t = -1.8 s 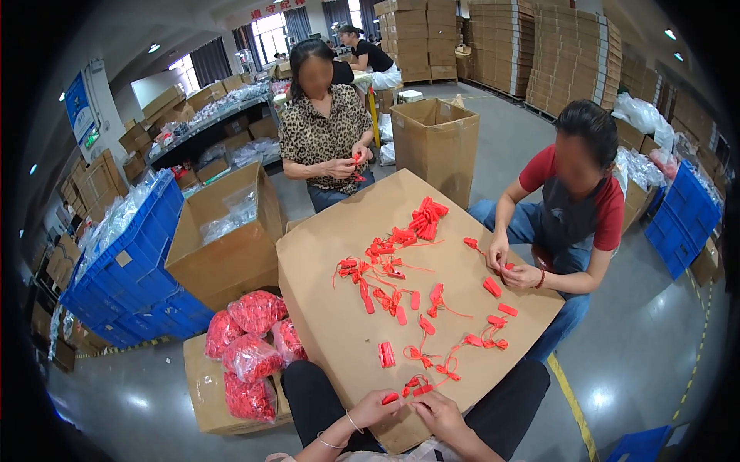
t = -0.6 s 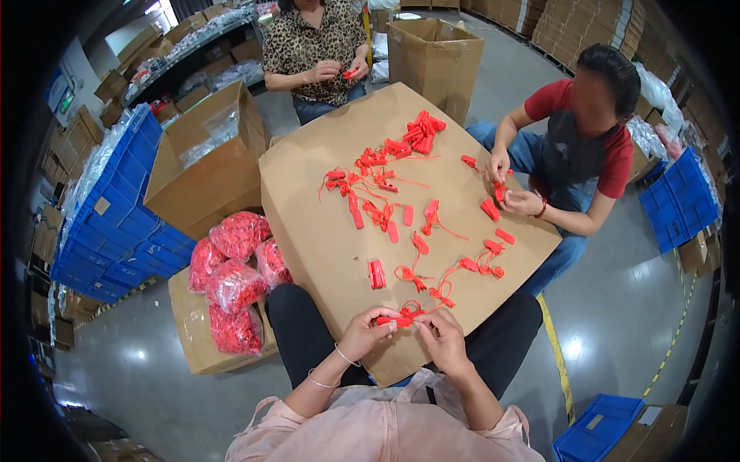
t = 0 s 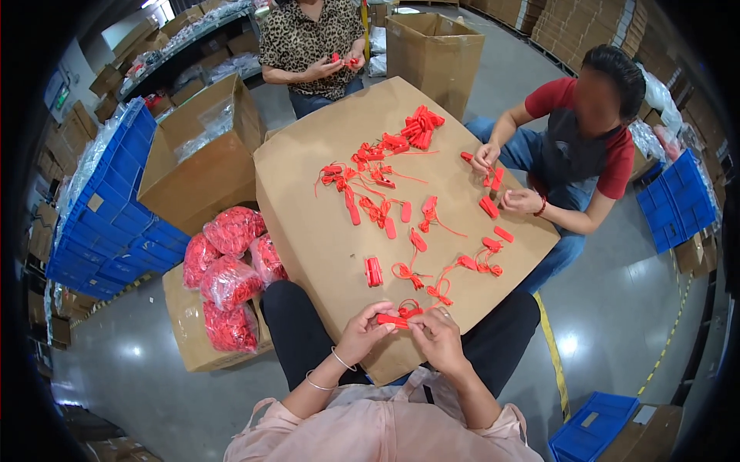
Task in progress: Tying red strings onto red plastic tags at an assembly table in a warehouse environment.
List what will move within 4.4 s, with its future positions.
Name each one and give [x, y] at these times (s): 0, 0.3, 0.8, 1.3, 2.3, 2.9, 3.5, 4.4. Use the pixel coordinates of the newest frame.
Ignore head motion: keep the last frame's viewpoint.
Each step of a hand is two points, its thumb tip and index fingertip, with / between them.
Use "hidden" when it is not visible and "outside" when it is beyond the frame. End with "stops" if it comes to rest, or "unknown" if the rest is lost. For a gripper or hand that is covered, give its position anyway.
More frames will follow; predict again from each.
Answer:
red plastic tags with bundled red string: [399, 318] [400, 321] [403, 314] [407, 314] [420, 316] [427, 321] [423, 324] [408, 331]
left hand: [392, 326]/[395, 309] [394, 332]/[394, 305] [401, 330]/[398, 301] [404, 319]/[405, 295] [424, 305]/[425, 313] [426, 312]/[427, 318] [421, 316]/[420, 318] [412, 317]/[418, 319]
right hand: [415, 326]/[416, 321] [413, 331]/[414, 327] [410, 328]/[410, 322] [414, 318]/[412, 315] [431, 318]/[428, 310] [436, 328]/[432, 321] [442, 318]/[437, 313] [420, 337]/[411, 331]

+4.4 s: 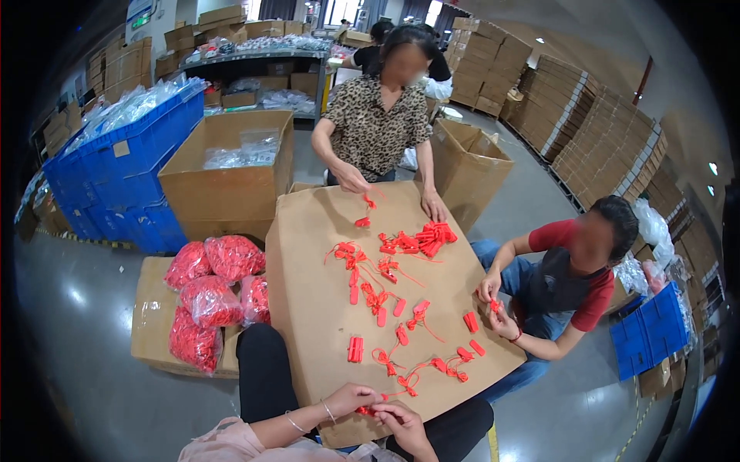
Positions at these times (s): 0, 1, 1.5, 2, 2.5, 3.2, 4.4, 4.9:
red plastic tags with bundled red string: [371, 408] [367, 416] [359, 399] [366, 395] [366, 403] [354, 406] [364, 413] [364, 413]
left hand: [378, 397]/[382, 400] [368, 413]/[371, 416] [366, 387]/[373, 395] [365, 383]/[364, 387] [367, 393]/[367, 392] [363, 410]/[363, 407] [358, 405]/[359, 402] [362, 402]/[364, 406]
right hand: [383, 415]/[376, 408] [386, 404]/[382, 401] [368, 402]/[362, 397] [375, 400]/[379, 396] [374, 406]/[379, 400] [374, 413]/[375, 411] [370, 406]/[367, 400] [371, 403]/[371, 401]

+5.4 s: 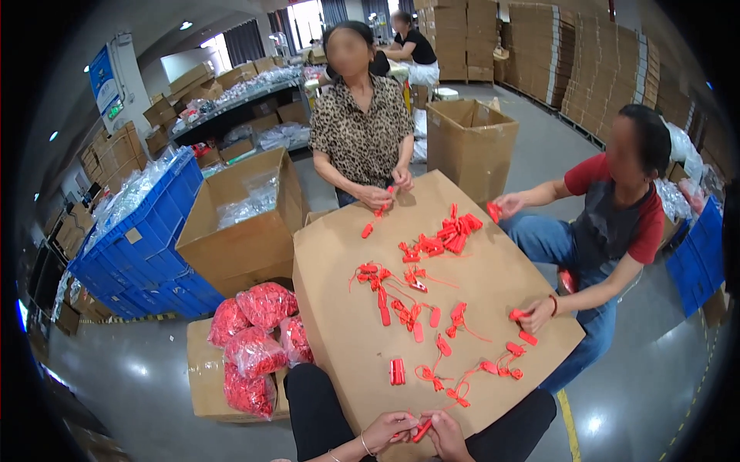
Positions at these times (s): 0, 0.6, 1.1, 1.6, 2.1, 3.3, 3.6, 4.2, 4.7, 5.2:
red plastic tags with bundled red string: [420, 431] [419, 434] [434, 438] [425, 433] [425, 424] [426, 424] [429, 421] [415, 426] [409, 414] [418, 429]
left hand: [415, 423]/[417, 431] [411, 419]/[413, 427] [425, 437]/[423, 444] [417, 438]/[419, 443] [418, 421]/[425, 421] [422, 425]/[428, 416] [423, 424]/[423, 412] [416, 426]/[418, 420] [400, 416]/[402, 406] [407, 429]/[410, 422]
right hand: [428, 420]/[424, 414] [423, 439]/[424, 432] [429, 449]/[428, 443] [431, 446]/[429, 442] [436, 420]/[435, 417] [431, 424]/[427, 416] [435, 426]/[434, 419] [427, 430]/[431, 412] [402, 447]/[399, 437] [446, 418]/[445, 411]

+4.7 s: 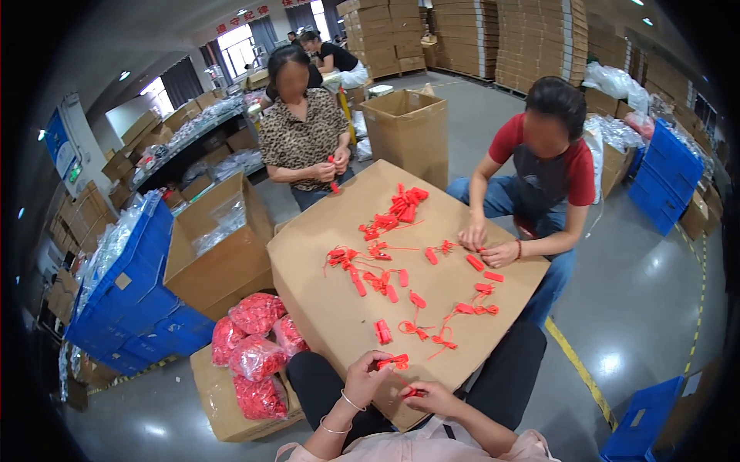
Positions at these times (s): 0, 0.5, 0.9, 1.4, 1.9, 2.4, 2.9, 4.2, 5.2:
red plastic tags with bundled red string: [400, 367] [411, 375] [408, 374] [410, 384] [423, 393] [413, 295] hidden hidden hidden
red plastic tag: [379, 333] [379, 333] [379, 333] [379, 333] [379, 333] [379, 333] [379, 333] [383, 327] [370, 315]
left hand: [391, 368]/[390, 358] [400, 377]/[402, 371] [399, 380]/[399, 377] [405, 382]/[407, 379] [408, 383]/[413, 376] [389, 376]/[391, 376] [388, 377]/[391, 381] [389, 324]/[381, 317] [379, 321]/[376, 309]
right hand: [406, 403]/[401, 394] [433, 360]/[431, 355] [415, 367]/[416, 365] [417, 369]/[415, 374] [428, 388]/[423, 391] [426, 284]/[417, 288] [389, 300]/[382, 300] [427, 331]/[430, 328] [417, 375]/[412, 371]

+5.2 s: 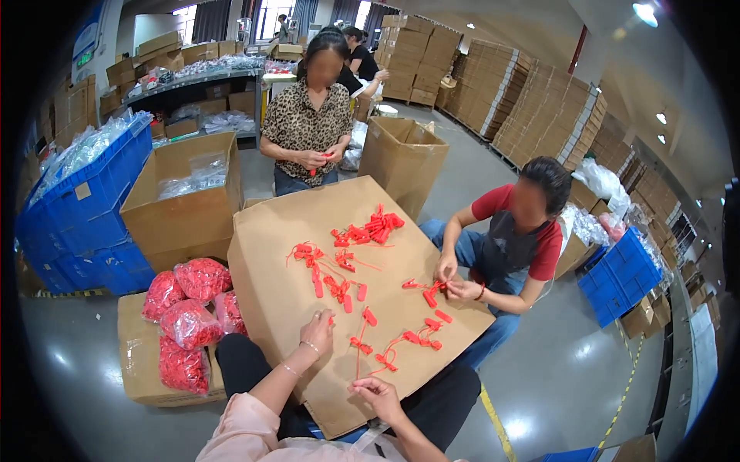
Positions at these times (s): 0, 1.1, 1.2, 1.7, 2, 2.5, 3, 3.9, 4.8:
red string bundle with attached tag: [361, 345] [362, 347] [362, 343] [370, 347] [370, 346] [369, 347] [374, 343] [363, 347] [328, 391]
red plastic tag: [327, 320] [335, 322] [345, 334] [351, 361] [349, 362] [349, 364] [351, 362] [360, 352] [358, 370]
left hand: [330, 327]/[331, 316] [333, 330]/[332, 320] [339, 345]/[339, 333] [349, 375]/[355, 364] [350, 375]/[356, 366] [349, 381]/[355, 371] [354, 378]/[360, 361] [360, 362]/[365, 350] [351, 374]/[349, 380]
right hand: [357, 388]/[353, 383] [357, 378]/[355, 375] [364, 367]/[365, 364] [366, 370]/[367, 366] [364, 371]/[366, 368] [362, 372]/[366, 369] [362, 372]/[363, 367] [369, 369]/[368, 371] [380, 376]/[382, 373]

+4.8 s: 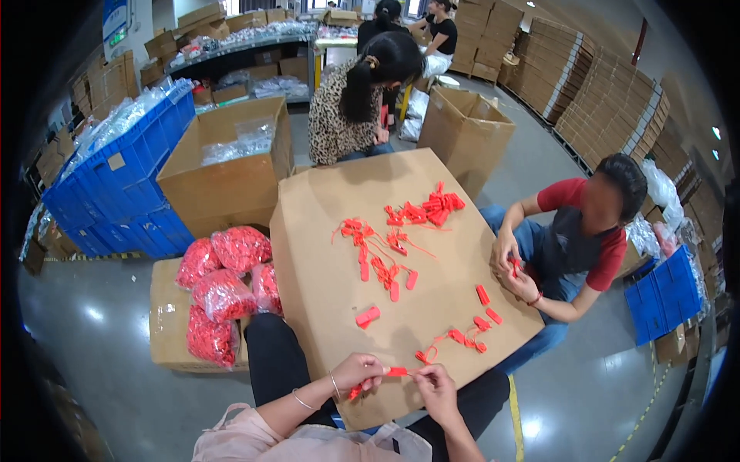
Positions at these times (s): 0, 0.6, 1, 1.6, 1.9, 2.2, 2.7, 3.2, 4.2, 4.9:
red string bundle with attached tag: [358, 389] [370, 407] [382, 394] [384, 396] [382, 396] [383, 398] [382, 394] [376, 397] [375, 400] [366, 407]
red plastic tag: [395, 372] [397, 407] [398, 365] [391, 379] [392, 382] [390, 389] [384, 388] [387, 387] [393, 385] [394, 407]
left hand: [387, 370]/[384, 376] [395, 400]/[396, 401] [389, 366]/[394, 371] [390, 371]/[393, 372] [391, 377]/[393, 375] [391, 381]/[392, 380] [386, 375]/[385, 372] [388, 378]/[385, 377] [384, 373]/[385, 380] [385, 400]/[384, 405]
right hand: [417, 378]/[420, 374] [412, 381]/[411, 378] [404, 375]/[401, 375] [398, 379]/[400, 375] [398, 381]/[402, 376] [399, 381]/[397, 378] [392, 380]/[393, 377] [396, 377]/[395, 373] [396, 395]/[394, 388] [409, 406]/[403, 402]

